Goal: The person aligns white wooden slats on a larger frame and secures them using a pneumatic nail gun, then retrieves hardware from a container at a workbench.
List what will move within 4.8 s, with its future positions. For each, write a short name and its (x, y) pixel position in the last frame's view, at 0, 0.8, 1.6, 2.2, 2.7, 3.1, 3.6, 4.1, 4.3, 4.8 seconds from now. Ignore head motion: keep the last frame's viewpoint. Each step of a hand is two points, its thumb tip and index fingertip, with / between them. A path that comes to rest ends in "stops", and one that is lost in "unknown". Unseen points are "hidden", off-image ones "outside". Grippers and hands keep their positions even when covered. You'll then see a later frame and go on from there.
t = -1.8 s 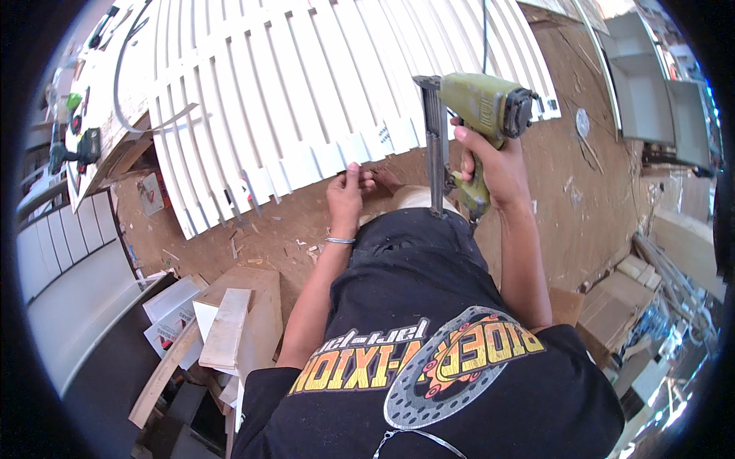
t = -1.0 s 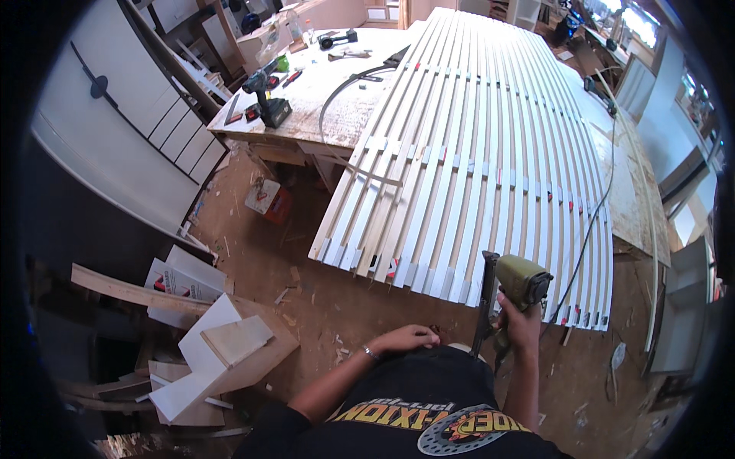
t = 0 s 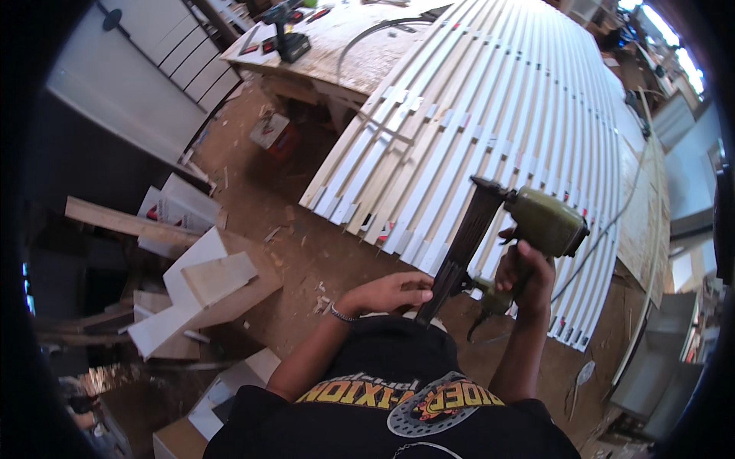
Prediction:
green pneumatic nail gun: (523, 235) (387, 125) (437, 134) (429, 92) (466, 242) (498, 281) (547, 287) (579, 305) (589, 310) (603, 321)
left hand: (427, 296)/(434, 294) (285, 108)/(296, 112) (351, 18)/(346, 16) (386, 7)/(389, 7) (470, 146)/(483, 149) (498, 213)/(511, 206) (533, 237)/(553, 239) (549, 229)/(556, 223) (515, 227)/(520, 226) (571, 263)/(573, 264)
right hand: (523, 240)/(503, 234) (368, 141)/(384, 129) (411, 133)/(437, 142) (404, 91)/(430, 104) (464, 234)/(474, 225) (489, 266)/(494, 249) (539, 282)/(536, 265) (583, 311)/(576, 295) (592, 315)/(586, 302) (601, 326)/(592, 313)

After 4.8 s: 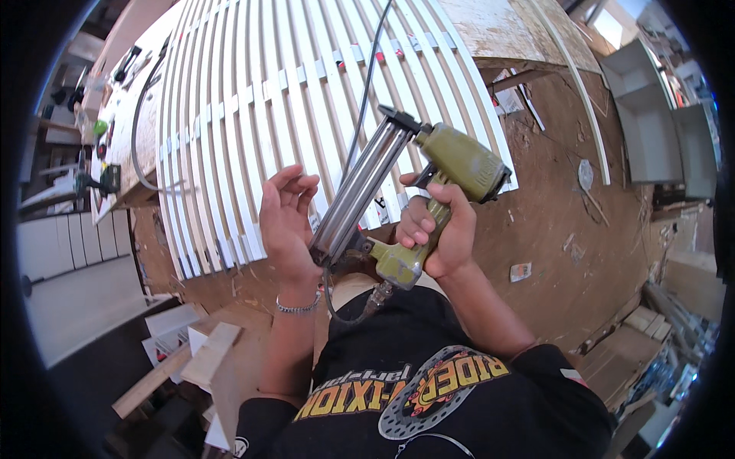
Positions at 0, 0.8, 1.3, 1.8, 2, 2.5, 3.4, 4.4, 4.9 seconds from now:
green pneumatic nail gun: (431, 178) (454, 146) (428, 119) (401, 142) (384, 146) (374, 152) (358, 165) (332, 187) (343, 188)
left hand: (261, 187)/(295, 167) (334, 240)/(338, 238) (334, 230)/(336, 239) (354, 240)/(357, 239) (360, 238)/(362, 248) (320, 240)/(321, 238) (300, 247)/(300, 245) (279, 251)/(288, 249) (276, 241)/(293, 254)
right hand: (436, 185)/(407, 180) (497, 158)/(455, 90) (447, 139)/(440, 123) (423, 155)/(412, 145) (409, 162)/(399, 151) (397, 165)/(385, 156) (375, 177)/(368, 168) (350, 200)/(344, 188) (363, 198)/(354, 187)

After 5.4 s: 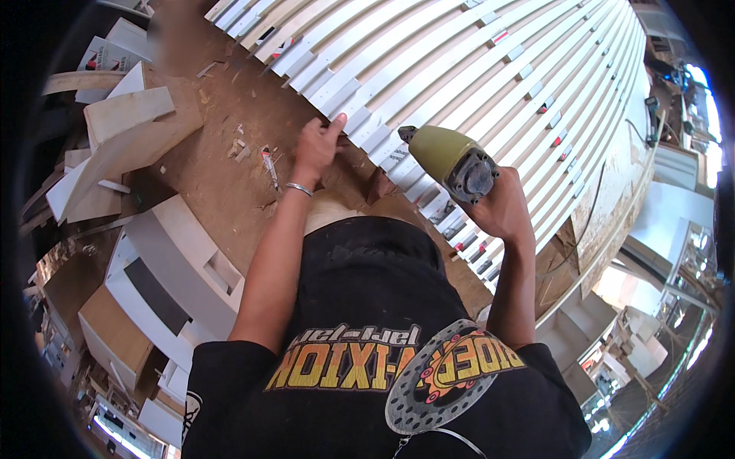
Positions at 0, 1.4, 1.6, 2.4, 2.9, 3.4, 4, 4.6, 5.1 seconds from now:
green pneumatic nail gun: (448, 161) (401, 110) (396, 96) (389, 77) (377, 79) (454, 83) (471, 73) (569, 74) (513, 54)
left hand: (346, 114)/(339, 130) (240, 141)/(252, 139) (232, 149)/(243, 145) (224, 155)/(235, 150) (252, 127)/(264, 124) (314, 92)/(325, 112) (353, 182)/(395, 143) (332, 181)/(410, 125) (211, 37)/outside
right hand: (453, 185)/(458, 172) (384, 128)/(401, 125) (372, 114)/(382, 105) (363, 97)/(375, 92) (362, 99)/(378, 88) (447, 70)/(419, 83) (499, 64)/(444, 61) (651, 107)/(533, 22) (547, 36)/(455, 15)

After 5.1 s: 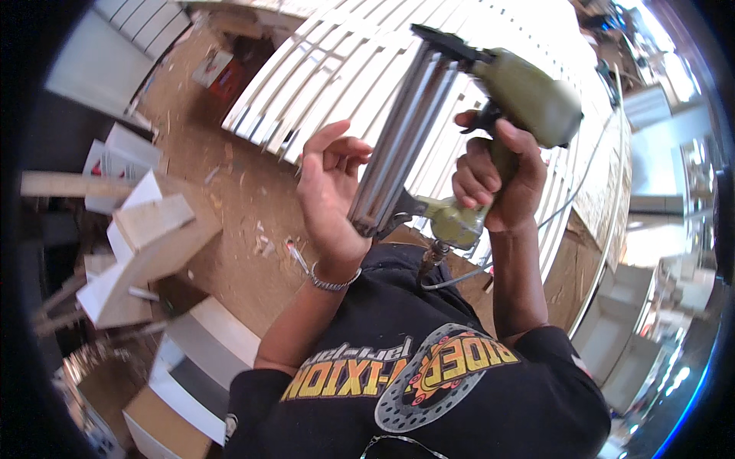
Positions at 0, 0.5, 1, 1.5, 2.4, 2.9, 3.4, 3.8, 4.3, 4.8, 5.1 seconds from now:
green pneumatic nail gun: (488, 120) (404, 135) (384, 105) (427, 121) (567, 186) (536, 194) (515, 225) (519, 224) (519, 224) (519, 224) hidden
left hand: (301, 156)/(345, 122) (351, 173)/(390, 179) (291, 170)/(328, 154) (348, 195)/(393, 223) (410, 278)/(419, 266) (397, 260)/(395, 250) (447, 298)/(443, 291) (469, 181)/(473, 172) (449, 154)/(444, 148) (584, 300)/(583, 298) (548, 391)/(546, 388)
right hand: (508, 116)/(454, 117) (390, 145)/(387, 149) (385, 102)/(361, 123) (426, 120)/(398, 136) (568, 184)/(549, 180) (539, 204)/(544, 186) (521, 243)/(526, 221) (534, 316)/(540, 306) (429, 390)/(424, 389) (500, 391)/(496, 388) (527, 403)/(524, 402)

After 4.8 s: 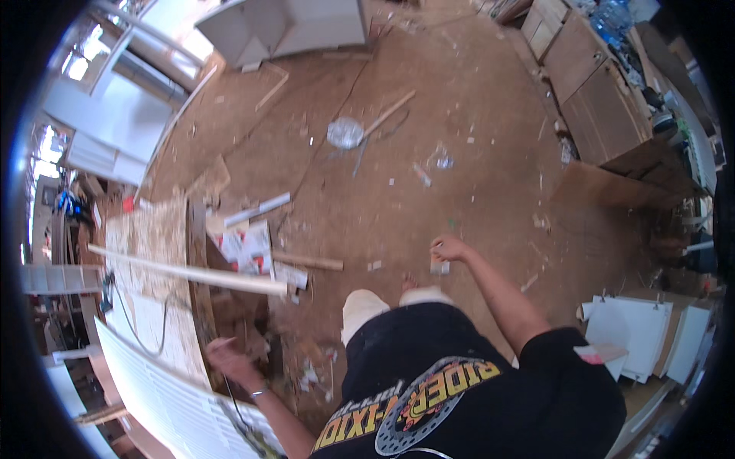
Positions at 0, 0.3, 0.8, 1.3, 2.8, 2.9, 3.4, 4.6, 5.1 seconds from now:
left hand: (232, 349)/(232, 344) (386, 185)/(385, 187) (435, 3)/(432, 7) (395, 42)/(393, 48) outside outside outside outside outside
right hand: (433, 249)/(433, 247) (439, 141)/(439, 148) (523, 173)/(520, 175) (491, 10)/(491, 13) outside outside stops

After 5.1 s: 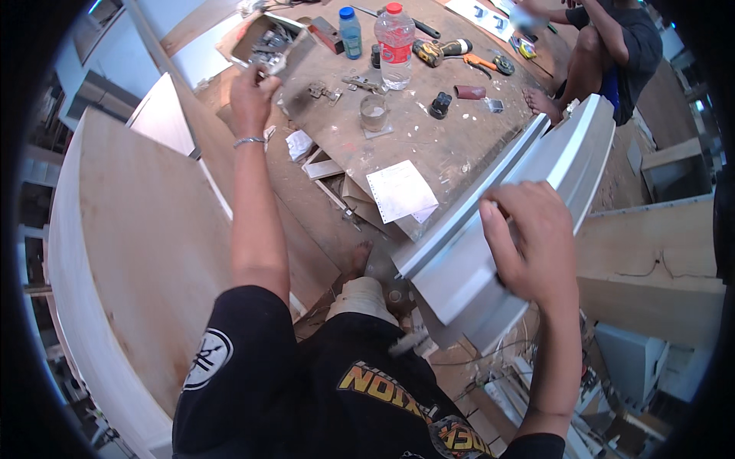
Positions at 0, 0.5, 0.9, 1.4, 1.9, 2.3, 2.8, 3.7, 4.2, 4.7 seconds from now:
small cardboard box of hardware: (266, 46) (390, 169) (413, 171) stops
clear tube with blue cap: hidden (412, 190) (412, 190) (412, 190) (412, 190) (412, 190) (412, 190) (412, 190) (420, 186) (412, 152)
flat dark metal strip: hidden (399, 175) (399, 175) (424, 169) (404, 126) (425, 137) hidden hidden hidden hidden
left hand: (277, 80)/(264, 72) (381, 205)/(376, 192) (391, 194)/(395, 183) (398, 186)/(415, 177) (396, 155)/(394, 155) (403, 157)/(403, 144) (381, 177)/(386, 172) (395, 195)/(412, 182) (420, 198)/(414, 191) (403, 161)/(404, 155)
right hand: (488, 210)/(494, 208) (493, 206)/(499, 208) (492, 217)/(500, 210) (487, 212)/(498, 218) (488, 212)/(500, 220) (489, 211)/(501, 223) (487, 206)/(495, 211) (501, 228)/(503, 223) (500, 220)/(500, 217) (500, 222)/(501, 217)

